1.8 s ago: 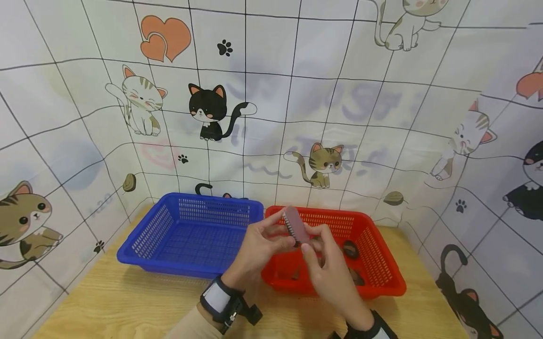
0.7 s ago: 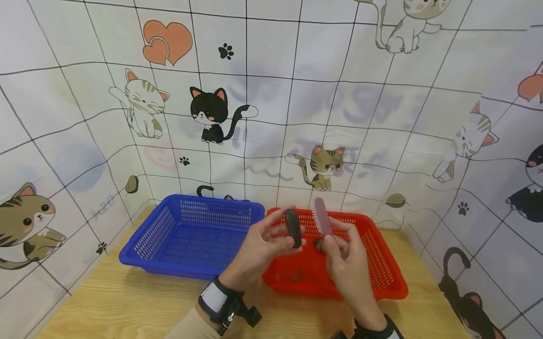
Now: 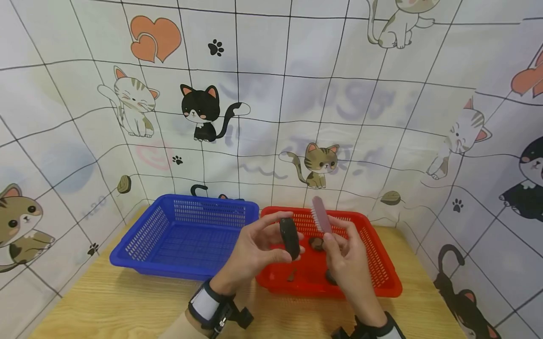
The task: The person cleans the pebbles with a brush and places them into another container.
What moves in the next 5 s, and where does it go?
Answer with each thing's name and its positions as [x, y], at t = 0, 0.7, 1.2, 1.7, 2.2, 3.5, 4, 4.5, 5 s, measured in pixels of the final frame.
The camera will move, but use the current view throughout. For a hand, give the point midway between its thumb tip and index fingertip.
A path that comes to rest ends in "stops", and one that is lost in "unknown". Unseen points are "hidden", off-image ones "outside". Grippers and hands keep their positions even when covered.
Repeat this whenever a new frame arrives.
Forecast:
small pink brush: [322, 219] [327, 218] [327, 218] [332, 216] [334, 216] [359, 210] [363, 209] stops
long black pebble: [289, 237] [257, 218] [239, 217] hidden hidden [232, 244] stops
left hand: [296, 231] [266, 218] [245, 221] [239, 236] [236, 238] [322, 239] [335, 250] stops
right hand: [328, 226] [332, 224] [333, 224] [337, 223] [339, 222] [365, 216] [369, 215] stops

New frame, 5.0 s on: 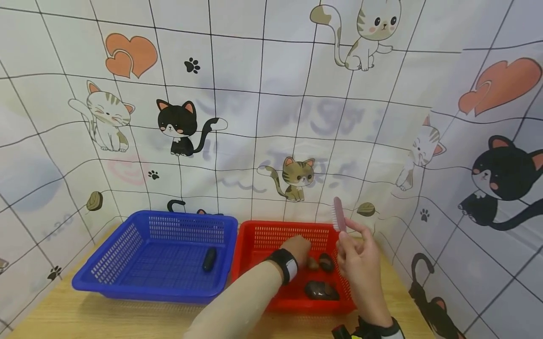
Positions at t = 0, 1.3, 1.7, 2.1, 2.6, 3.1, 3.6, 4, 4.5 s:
small pink brush: [340, 219] [324, 225] [310, 229] [290, 238] [275, 247] stops
round dark pebble: hidden [272, 248] [265, 242] stops
left hand: [313, 261] [283, 250] [273, 241] [267, 236] stops
right hand: [346, 225] [331, 230] [315, 233] [294, 241] [278, 247] stops

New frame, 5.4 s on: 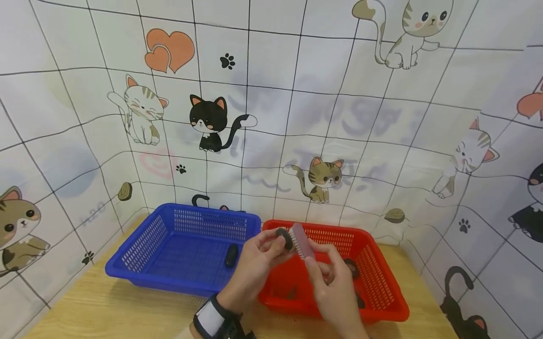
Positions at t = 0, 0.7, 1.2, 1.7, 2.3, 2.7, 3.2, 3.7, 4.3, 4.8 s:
small pink brush: [304, 247] [315, 244] [330, 234] [300, 248] [303, 249] [304, 248] [309, 245] [315, 243] stops
round dark pebble: [285, 239] [289, 241] [284, 240] [285, 242] [289, 245] [286, 241] [293, 244] [301, 253] [295, 248] [287, 239]
left hand: [290, 235] [290, 235] [284, 232] [290, 236] [295, 240] [292, 237] [295, 239] [304, 245] [297, 240] [288, 233]
right hand: [309, 249] [317, 246] [333, 238] [305, 251] [305, 252] [307, 252] [311, 250] stops

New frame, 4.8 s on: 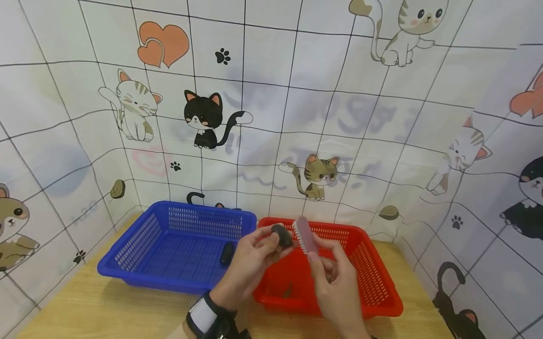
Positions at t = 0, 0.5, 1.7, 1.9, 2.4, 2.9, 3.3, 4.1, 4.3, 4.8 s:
small pink brush: [309, 240] [306, 242] [306, 243] [300, 247] [309, 239] [311, 237] [311, 238] [298, 247] [299, 246] [305, 243]
right hand: [311, 246] [307, 247] [308, 248] [303, 251] [312, 242] [315, 241] [314, 241] [301, 250] [302, 250] [308, 247]

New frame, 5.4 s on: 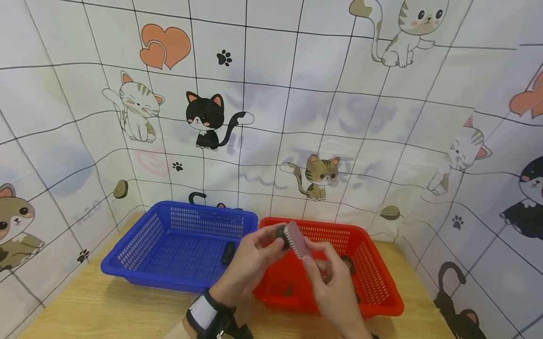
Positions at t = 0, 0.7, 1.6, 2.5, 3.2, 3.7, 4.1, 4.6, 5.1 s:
round dark pebble: [283, 237] [286, 239] [291, 247] [286, 240] [286, 242] [290, 243] stops

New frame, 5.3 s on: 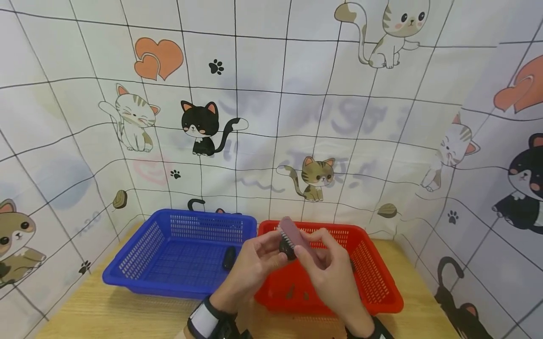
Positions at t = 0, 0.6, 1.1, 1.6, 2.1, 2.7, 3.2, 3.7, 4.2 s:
small pink brush: [298, 240] [294, 246] [294, 249] [295, 249] [314, 240] [344, 243] [349, 244] [355, 245] [357, 244]
round dark pebble: [287, 248] [282, 248] [278, 244] [279, 245] [286, 244] [278, 243] [253, 235] [227, 226] [228, 228]
left hand: [293, 240] [290, 237] [289, 234] [291, 236] [292, 237] [285, 237] [259, 231] [237, 227] [234, 236]
right hand: [300, 245] [296, 249] [298, 249] [297, 253] [315, 241] [346, 245] [353, 248] [360, 248] [362, 248]

